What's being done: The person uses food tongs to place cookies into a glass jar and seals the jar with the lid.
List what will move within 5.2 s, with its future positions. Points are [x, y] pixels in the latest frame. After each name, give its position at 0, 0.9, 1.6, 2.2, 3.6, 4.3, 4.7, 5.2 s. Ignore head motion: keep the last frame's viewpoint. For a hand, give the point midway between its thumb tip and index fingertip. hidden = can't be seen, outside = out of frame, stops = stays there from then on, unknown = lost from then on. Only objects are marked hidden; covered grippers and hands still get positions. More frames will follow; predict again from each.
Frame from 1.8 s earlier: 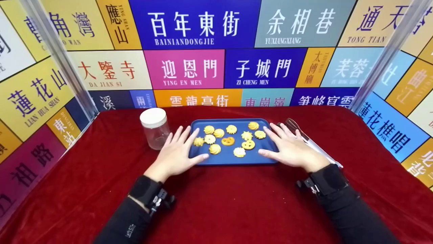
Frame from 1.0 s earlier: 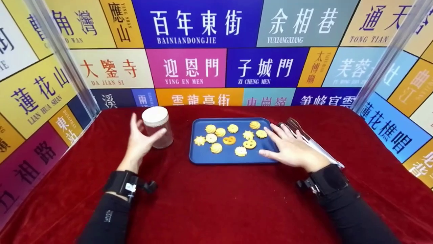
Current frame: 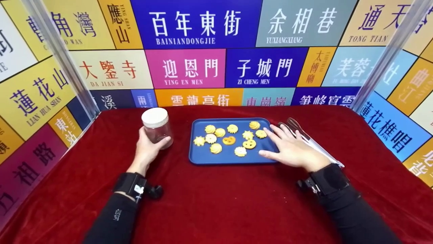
clear glass jar: [158, 132] [163, 127] [217, 149] [238, 181] stops
white jar lid: [154, 117] [156, 112] [215, 129] [240, 163] stops
left hand: [163, 128] [171, 122] [226, 142] [248, 172] [248, 176] stops

